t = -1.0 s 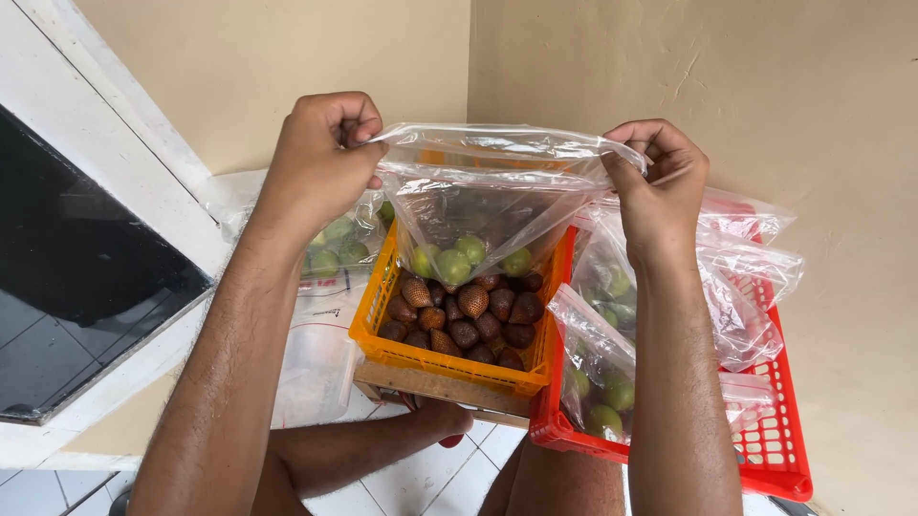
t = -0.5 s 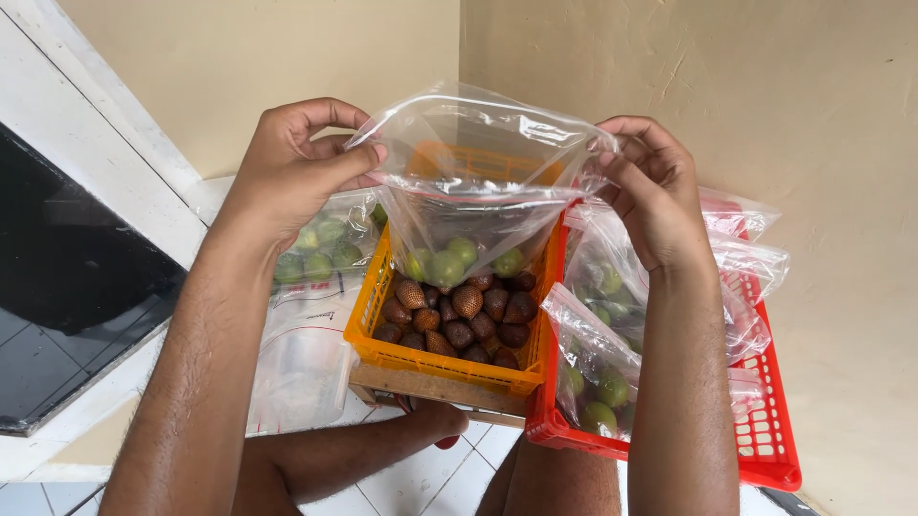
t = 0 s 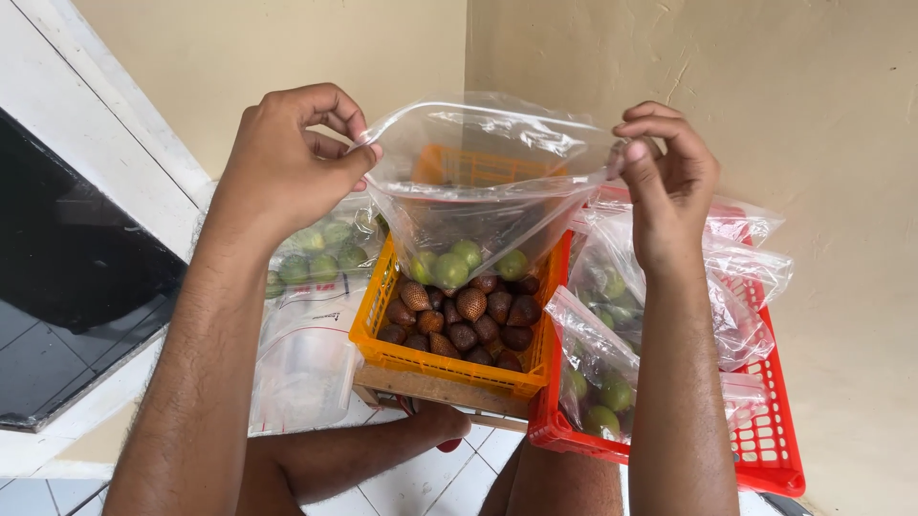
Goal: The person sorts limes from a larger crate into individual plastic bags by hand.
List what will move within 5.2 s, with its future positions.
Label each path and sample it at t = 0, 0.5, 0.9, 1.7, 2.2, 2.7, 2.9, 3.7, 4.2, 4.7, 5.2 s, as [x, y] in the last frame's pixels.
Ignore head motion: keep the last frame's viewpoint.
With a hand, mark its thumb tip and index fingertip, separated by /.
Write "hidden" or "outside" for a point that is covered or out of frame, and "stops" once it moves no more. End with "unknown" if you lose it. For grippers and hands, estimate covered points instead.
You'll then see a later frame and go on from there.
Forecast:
clear zip bag of limes: [480, 193] [474, 213] [475, 203] [462, 194] [468, 187] [470, 186] [470, 198] stops
left hand: [376, 148]/[362, 153] [342, 170]/[348, 159] [394, 221]/[357, 100] [425, 245]/[414, 229] [402, 203]/[392, 186] [357, 157]/[345, 146] [332, 127]/[329, 117] [373, 190]/[344, 176] [300, 182]/[343, 185] [321, 148]/[322, 181] [364, 202]/[344, 169]
right hand: [628, 142]/[622, 135] [633, 149]/[648, 159] [625, 133]/[645, 135] [501, 221]/[515, 191] [506, 231]/[510, 206] [578, 157]/[565, 159] [590, 147]/[580, 152] [603, 145]/[601, 154] [604, 144]/[598, 152] [601, 144]/[597, 156] [609, 143]/[604, 158]

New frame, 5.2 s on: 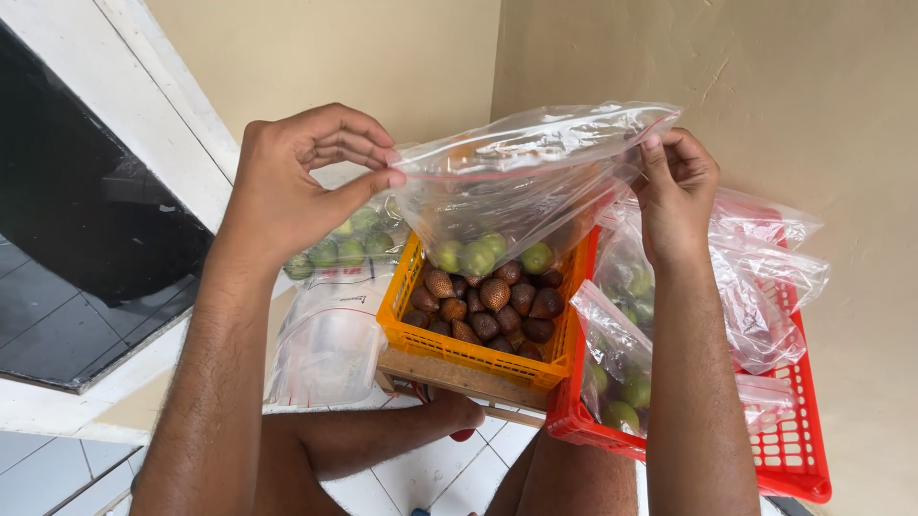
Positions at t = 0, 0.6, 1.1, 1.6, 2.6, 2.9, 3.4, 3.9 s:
clear zip bag of limes: [505, 189] [501, 186] [501, 215] [459, 230] [467, 238] [466, 238] [470, 242] [476, 242]
left hand: [407, 184]/[391, 150] [390, 126]/[379, 116] [448, 166]/[418, 151] [434, 196]/[430, 181] [405, 194]/[408, 193] [421, 194]/[418, 190] [422, 199]/[425, 197] [419, 196]/[419, 192]
right hand: [648, 136]/[641, 151] [652, 135]/[647, 146] [495, 170]/[503, 110] [430, 169]/[427, 169] [446, 188]/[447, 180] [448, 184]/[450, 182] [444, 189]/[442, 193] [456, 195]/[462, 186]

